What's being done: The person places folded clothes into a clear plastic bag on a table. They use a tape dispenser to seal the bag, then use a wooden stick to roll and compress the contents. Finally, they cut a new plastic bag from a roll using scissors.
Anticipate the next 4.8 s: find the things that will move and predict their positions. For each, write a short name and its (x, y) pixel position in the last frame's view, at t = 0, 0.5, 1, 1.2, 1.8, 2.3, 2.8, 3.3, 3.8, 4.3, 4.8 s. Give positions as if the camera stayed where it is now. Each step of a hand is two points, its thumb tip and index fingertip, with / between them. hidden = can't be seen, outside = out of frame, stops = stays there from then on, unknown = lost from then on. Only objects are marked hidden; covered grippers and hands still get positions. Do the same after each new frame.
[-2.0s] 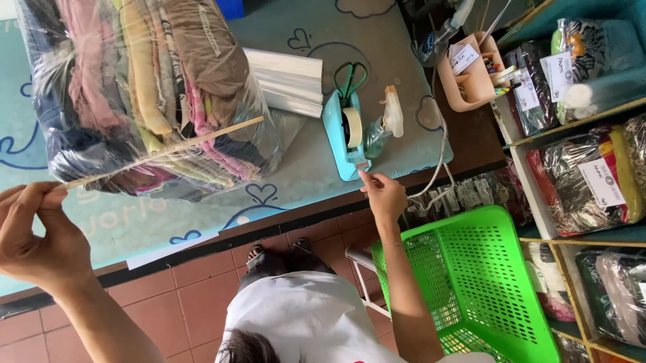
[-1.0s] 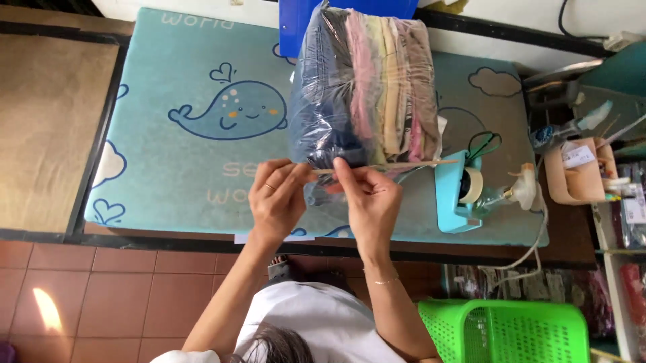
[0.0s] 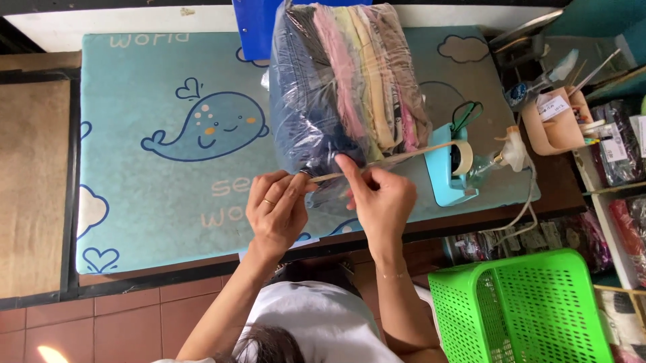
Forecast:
thin wooden stick: (382, 162) (373, 166) (356, 165) (345, 164) (370, 168) (379, 164) stops
left hand: (309, 177)/(308, 180) (287, 177)/(303, 180) (281, 175)/(285, 183) (271, 176)/(277, 185) (296, 179)/(304, 190) (309, 174)/(306, 177) (309, 176)/(308, 180) (322, 194)/(312, 190) (463, 210)/(455, 190) (450, 206)/(446, 190) (451, 205)/(447, 190)
right hand: (337, 159)/(351, 195) (484, 194)/(493, 195) (482, 179)/(494, 187) (481, 198)/(492, 202) (462, 217)/(469, 228) (432, 144)/(439, 137) (408, 155)/(423, 128) (409, 189)/(458, 159) (471, 181)/(478, 186) (474, 201)/(492, 207) (471, 217)/(486, 217)

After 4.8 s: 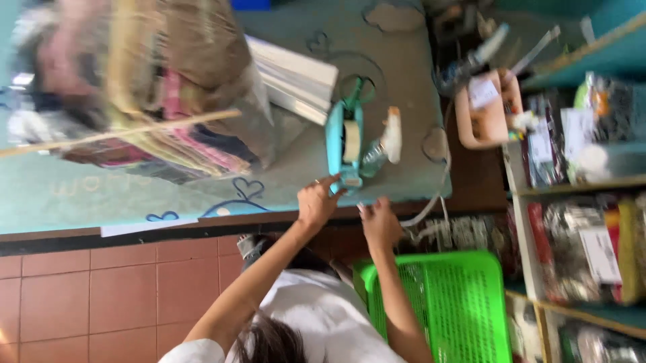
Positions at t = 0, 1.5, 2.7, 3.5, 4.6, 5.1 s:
folded clothes in clear plastic bag: (141, 76) (141, 76) (141, 76) (143, 48) outside outside
thin wooden stick: (116, 134) (116, 134) (399, 75) (365, 85) stops
roll of clear plastic bags: (289, 79) (289, 79) (289, 79) (289, 79) (289, 79) (194, 138)
left hand: (343, 191)/(340, 175) (112, 152)/(111, 129) (326, 164)/(331, 149) (209, 159)/(125, 168) outside (95, 218)/(110, 221)
right hand: (361, 206)/(377, 207) (208, 147)/(225, 159) (433, 59)/(417, 63) (244, 57)/(245, 45) (25, 71)/(24, 53) (196, 126)/(227, 123)

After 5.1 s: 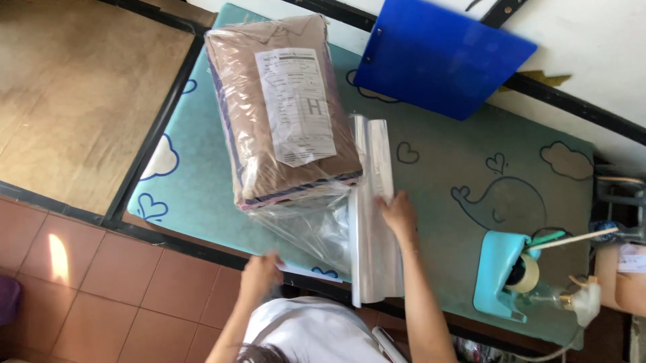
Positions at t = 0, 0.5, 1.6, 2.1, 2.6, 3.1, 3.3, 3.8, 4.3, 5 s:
folded clothes in clear plastic bag: (285, 113) (285, 113) (302, 130) (396, 151) (420, 146) stops
roll of clear plastic bags: (376, 210) (327, 225) (337, 246) (337, 246) (337, 246) (341, 253) (342, 259) (378, 256) (367, 255) (347, 287)
left hand: (278, 252)/(280, 255) (314, 258)/(313, 211) (257, 108)/(264, 119) (346, 125)/(343, 136) (346, 151)/(353, 135) (309, 274)/(348, 236) (315, 269)/(340, 240) (356, 256)/(380, 241) (375, 255)/(386, 249) (350, 295)/(369, 286)
right hand: (373, 195)/(392, 198) (329, 238)/(321, 245) (375, 88)/(367, 94) (427, 124)/(427, 124) (470, 192)/(475, 187) (384, 294)/(386, 245) (388, 285)/(391, 249) (416, 294)/(419, 268) (422, 288)/(409, 258) (578, 233)/(573, 236)

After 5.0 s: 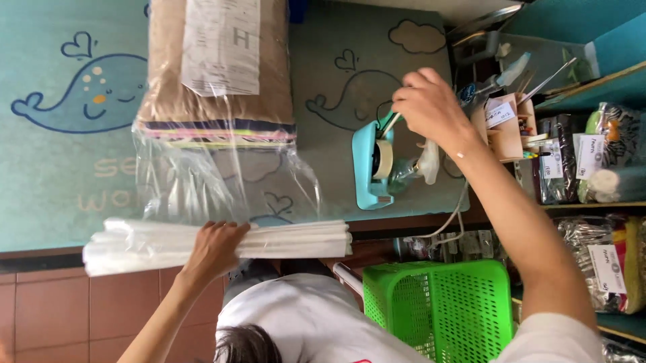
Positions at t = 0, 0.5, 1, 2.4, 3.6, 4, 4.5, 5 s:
roll of clear plastic bags: (217, 245) (204, 271) (201, 283) (197, 282) (188, 284) (186, 280) (188, 273) (191, 272)
green-handled scissors: (386, 122) (396, 105) (365, 188) (312, 191) (295, 196) (297, 198) (284, 196) (281, 196)
left hand: (225, 251)/(246, 235) (226, 276)/(237, 273) (203, 289)/(227, 274) (203, 298)/(225, 231) (197, 298)/(225, 234) (196, 292)/(224, 230) (200, 284)/(227, 226) (203, 283)/(228, 225)
right hand: (405, 106)/(403, 111) (416, 89)/(412, 85) (379, 198)/(368, 193) (317, 205)/(322, 199) (297, 207)/(303, 202) (303, 214)/(306, 204) (286, 211)/(291, 200) (285, 212)/(290, 202)

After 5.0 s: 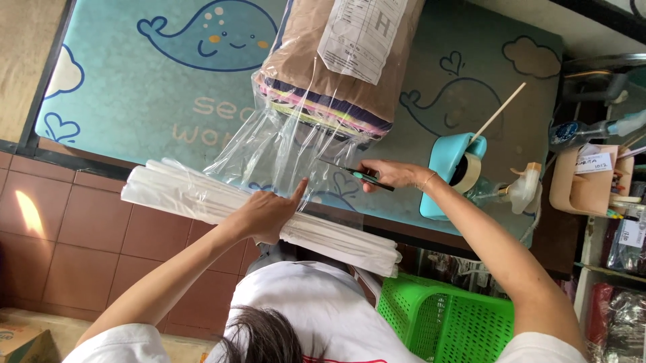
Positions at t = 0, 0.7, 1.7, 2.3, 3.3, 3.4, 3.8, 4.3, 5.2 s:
roll of clear plastic bags: (260, 219) (265, 221) (254, 216) (257, 217) (263, 219) (263, 219) (267, 219) (262, 231) (336, 223)
green-handled scissors: (357, 174) (357, 174) (356, 171) (343, 166) (314, 159) (310, 157) (281, 147) (242, 162) (490, 148)
left hand: (266, 233)/(301, 187) (272, 236)/(305, 191) (262, 231)/(292, 174) (270, 232)/(300, 177) (274, 233)/(299, 183) (274, 232)/(299, 184) (275, 234)/(296, 186) (263, 248)/(282, 217) (353, 240)/(357, 220)
right hand: (358, 191)/(361, 183) (358, 192)/(365, 183) (357, 190)/(362, 177) (343, 183)/(351, 174) (315, 176)/(327, 170) (309, 174)/(321, 168) (280, 162)/(297, 157) (256, 167)/(270, 172) (507, 136)/(505, 140)

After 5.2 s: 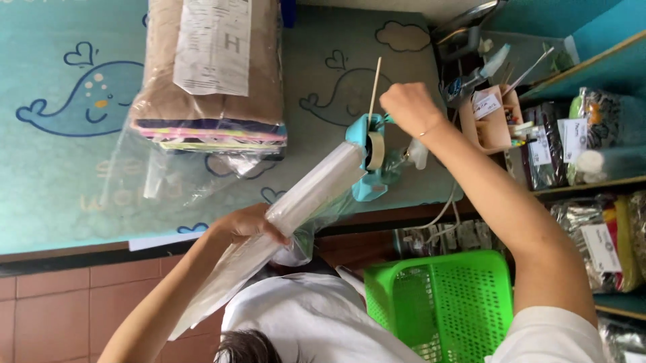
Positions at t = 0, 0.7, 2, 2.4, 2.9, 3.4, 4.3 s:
roll of clear plastic bags: (271, 234) (279, 255) (225, 227) (228, 225) (278, 198) (513, 158) (639, 133)
green-handled scissors: (387, 119) (383, 104) stops
left hand: (289, 244)/(292, 224) (269, 294)/(280, 230) (179, 251)/(203, 210) (180, 240)/(207, 205) (237, 199)/(260, 184) (527, 182)/(531, 151) (592, 143)/(571, 130)
right hand: (394, 104)/(395, 109) (343, 231)/(317, 212) (319, 234)/(301, 203) (332, 233)/(315, 203) (378, 233)/(366, 212) (446, 238)/(464, 231) (604, 154)/(568, 131)

